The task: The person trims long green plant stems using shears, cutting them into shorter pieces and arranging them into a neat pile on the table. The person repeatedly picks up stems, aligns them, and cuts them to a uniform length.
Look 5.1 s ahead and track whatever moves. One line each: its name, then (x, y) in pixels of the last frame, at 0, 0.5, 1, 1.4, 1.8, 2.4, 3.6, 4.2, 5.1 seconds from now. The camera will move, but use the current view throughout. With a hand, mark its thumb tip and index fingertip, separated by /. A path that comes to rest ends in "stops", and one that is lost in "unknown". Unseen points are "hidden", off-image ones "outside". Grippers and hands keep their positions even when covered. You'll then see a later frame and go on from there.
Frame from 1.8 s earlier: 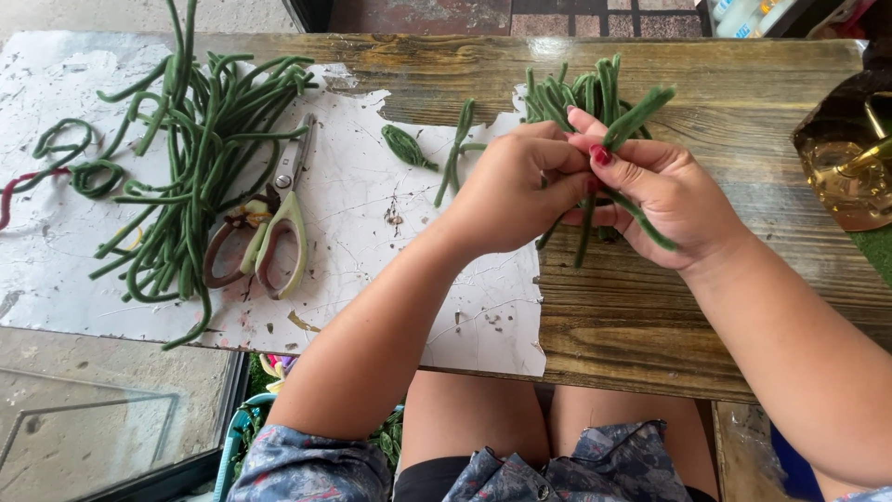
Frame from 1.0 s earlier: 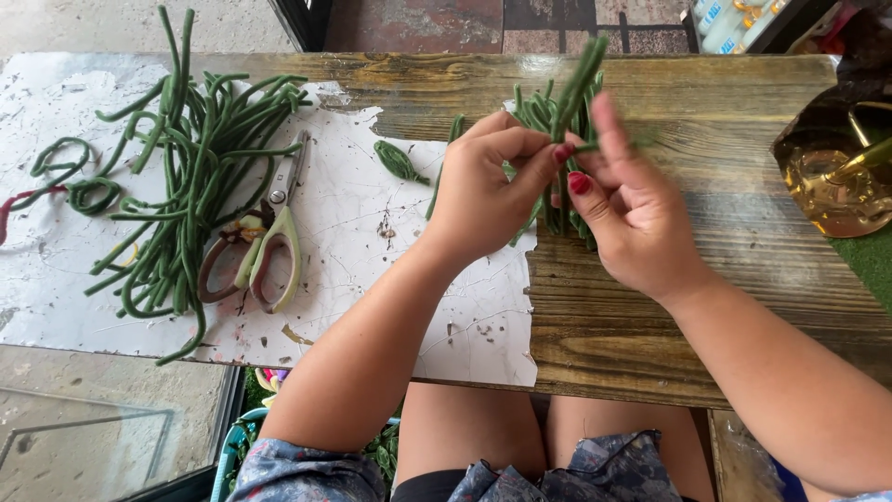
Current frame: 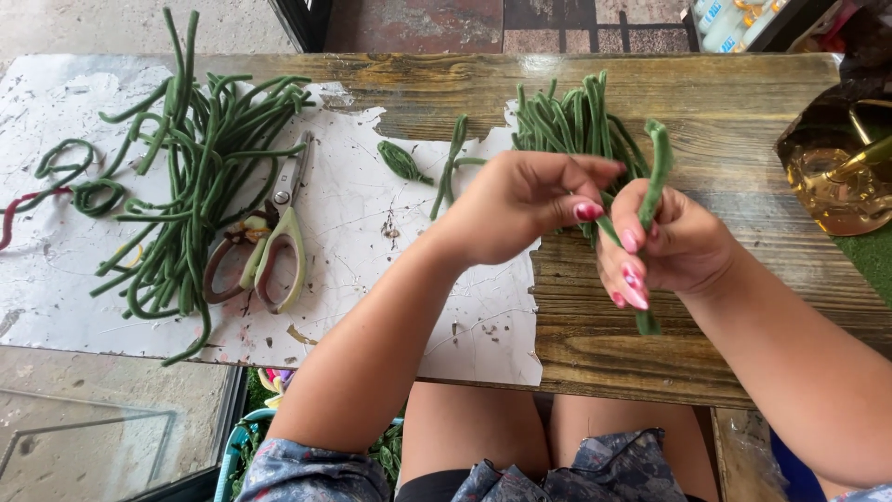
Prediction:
green pipe-cleaner leaf piece: (641, 226) (617, 199) (576, 171) (570, 194) (561, 181) (567, 188) (552, 184) (582, 166) (578, 184)
left hand: (591, 206)/(590, 211) (572, 181)/(572, 173) (517, 154)/(502, 142) (516, 149)/(486, 158) (502, 137)/(495, 155) (540, 162)/(590, 159) (540, 179)/(551, 196) (580, 187)/(584, 164) (568, 201)/(572, 188)
right hand: (641, 241)/(635, 248) (622, 208)/(606, 199) (578, 192)/(564, 159) (596, 160)/(561, 195) (566, 198)/(563, 172) (585, 195)/(579, 223) (573, 194)/(558, 203) (590, 187)/(585, 182) (588, 170)/(581, 162)

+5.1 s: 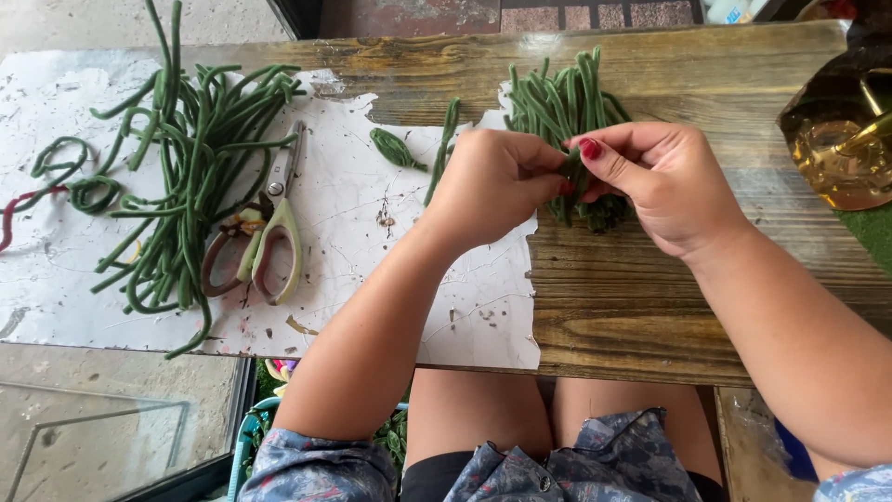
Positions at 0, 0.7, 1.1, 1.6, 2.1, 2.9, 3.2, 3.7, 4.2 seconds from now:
green pipe-cleaner leaf piece: (573, 167) (572, 171) (565, 171) (563, 182) (560, 184) (570, 173) (570, 178) (573, 203) (595, 199)
left hand: (563, 185)/(566, 171) (577, 192)/(539, 208) (563, 184)/(526, 204) (555, 191)/(513, 207) (556, 197)/(514, 208) (596, 199)/(609, 192) (570, 205)/(546, 228) (585, 224)/(573, 268) (580, 236)/(563, 271)
right hand: (583, 153)/(576, 144) (581, 155)/(586, 157) (576, 150)/(588, 168) (575, 169)/(583, 179) (571, 172)/(575, 182) (589, 156)/(599, 152) (589, 150)/(600, 160) (582, 168)/(624, 217) (554, 181)/(612, 240)

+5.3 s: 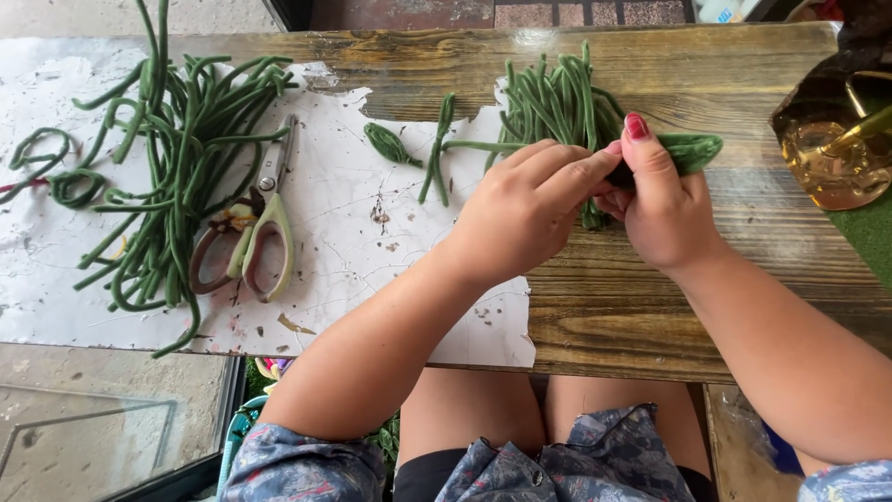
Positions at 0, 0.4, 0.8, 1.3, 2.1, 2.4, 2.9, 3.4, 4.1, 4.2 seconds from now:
green pipe-cleaner leaf piece: (662, 155) (653, 155) (641, 160) (651, 151) (635, 151) (635, 152) (623, 180) (645, 159) (627, 168) (632, 161)
left hand: (596, 174)/(615, 153) (585, 176)/(607, 162) (580, 167)/(594, 158) (584, 156)/(589, 157) (595, 170)/(601, 169) (584, 163)/(597, 161) (571, 172)/(576, 184) (587, 177)/(574, 186) (579, 158)/(578, 177) (582, 156)/(582, 173)
right hand: (629, 124)/(602, 184) (630, 137)/(595, 183) (617, 138)/(598, 184) (620, 130)/(612, 188) (611, 129)/(618, 190) (608, 137)/(629, 197) (602, 150)/(614, 215) (629, 125)/(614, 191) (607, 139)/(581, 186) (607, 133)/(588, 188)

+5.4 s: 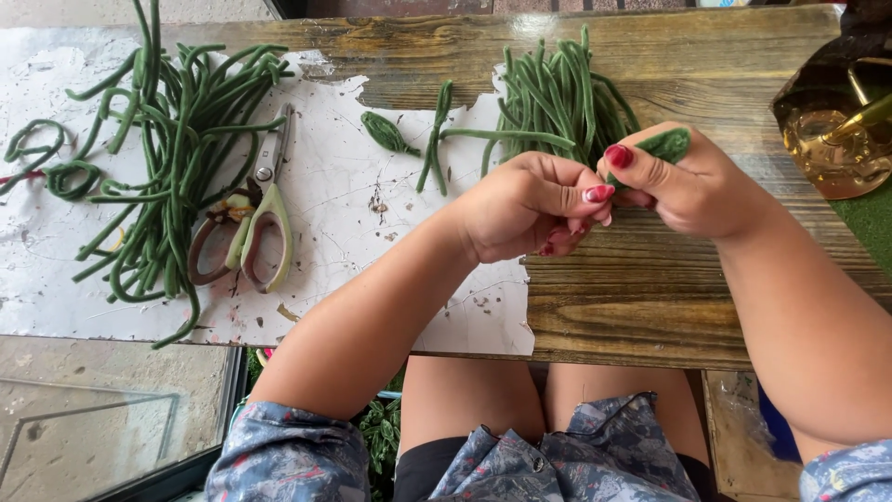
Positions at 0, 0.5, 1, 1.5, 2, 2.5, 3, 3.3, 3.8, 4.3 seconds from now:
green pipe-cleaner leaf piece: (648, 153) (606, 93) (539, 155) (375, 133) (373, 129) stops
green pipe-cleaner sprig: (435, 135) (435, 135) (435, 135) (435, 135) (434, 108) (561, 110) (577, 119) (590, 114) stops
left hand: (600, 198)/(599, 215) (573, 118)/(553, 147) (557, 96)/(531, 151) (382, 80)/(344, 106) (422, 112)/(423, 118) (551, 134)/(547, 133) (558, 144)/(557, 145) (492, 50)/(493, 59) (566, 125)/(578, 117) (503, 117)/(498, 121)
right hand: (610, 153)/(627, 207) (591, 132)/(570, 137) (542, 199)/(547, 224) (581, 114)/(574, 97) (532, 166)/(525, 136) (551, 117)/(546, 111) (570, 109)/(577, 120) (594, 92)/(593, 103) (594, 101)/(588, 106) (595, 100)/(587, 95)

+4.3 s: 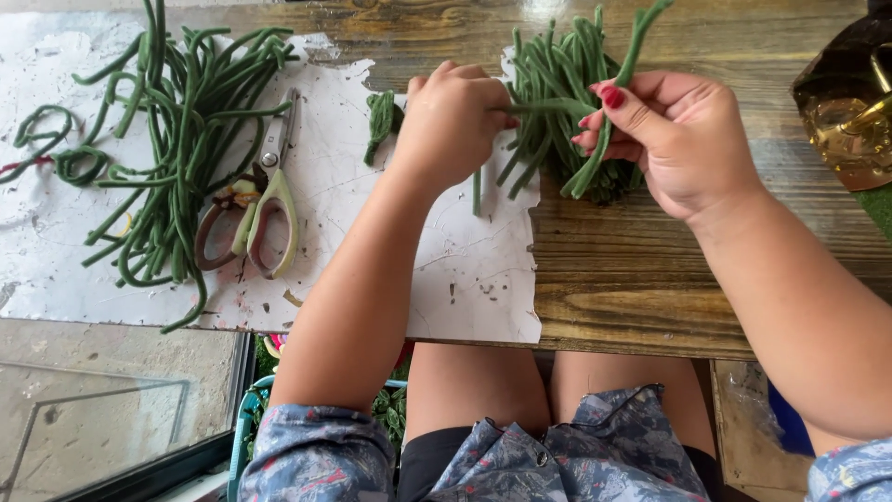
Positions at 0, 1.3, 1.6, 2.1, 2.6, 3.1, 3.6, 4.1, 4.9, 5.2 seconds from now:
green pipe-cleaner sprig: (602, 112) (618, 93) (633, 149) (648, 218) (603, 137) (589, 118) (578, 140) (572, 132) (576, 159) (548, 153)
left hand: (511, 115)/(505, 119) (553, 101)/(560, 95) (559, 118)/(562, 118) (599, 182)/(608, 163) (556, 125)/(561, 121) (527, 103)/(533, 108) (524, 84)/(530, 92) (518, 60)/(521, 70) (527, 160)/(540, 164) (554, 137)/(562, 122)
right hand: (606, 99)/(597, 94) (628, 105)/(633, 84) (638, 153)/(649, 153) (673, 214)/(678, 221) (621, 160)/(602, 127) (590, 136)/(571, 104) (592, 104)/(567, 136) (570, 146)/(552, 180) (614, 172)/(594, 181) (580, 159)/(568, 189)

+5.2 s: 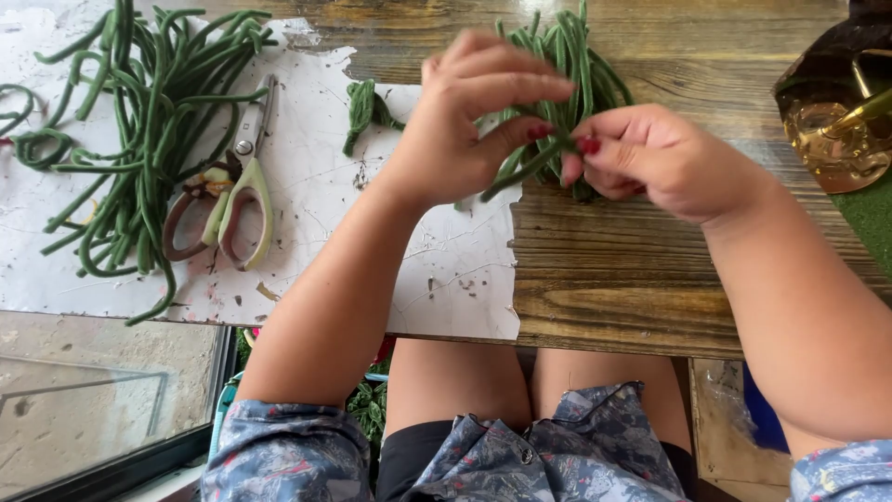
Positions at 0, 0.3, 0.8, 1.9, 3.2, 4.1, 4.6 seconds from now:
green pipe-cleaner sprig: (557, 142) (564, 141) (566, 114) (589, 123) (587, 163) (577, 166) (584, 150)
left hand: (559, 127)/(568, 111) (562, 126)/(571, 122) (565, 96)/(550, 115) (588, 130)/(595, 81) (533, 173)/(591, 119) (547, 180)/(571, 175) (589, 166)/(554, 184)
right hand: (584, 151)/(570, 182) (585, 137)/(568, 170) (571, 128)/(561, 133) (588, 145)/(589, 123) (611, 136)/(602, 161) (589, 137)/(595, 154) (591, 119)/(609, 143)

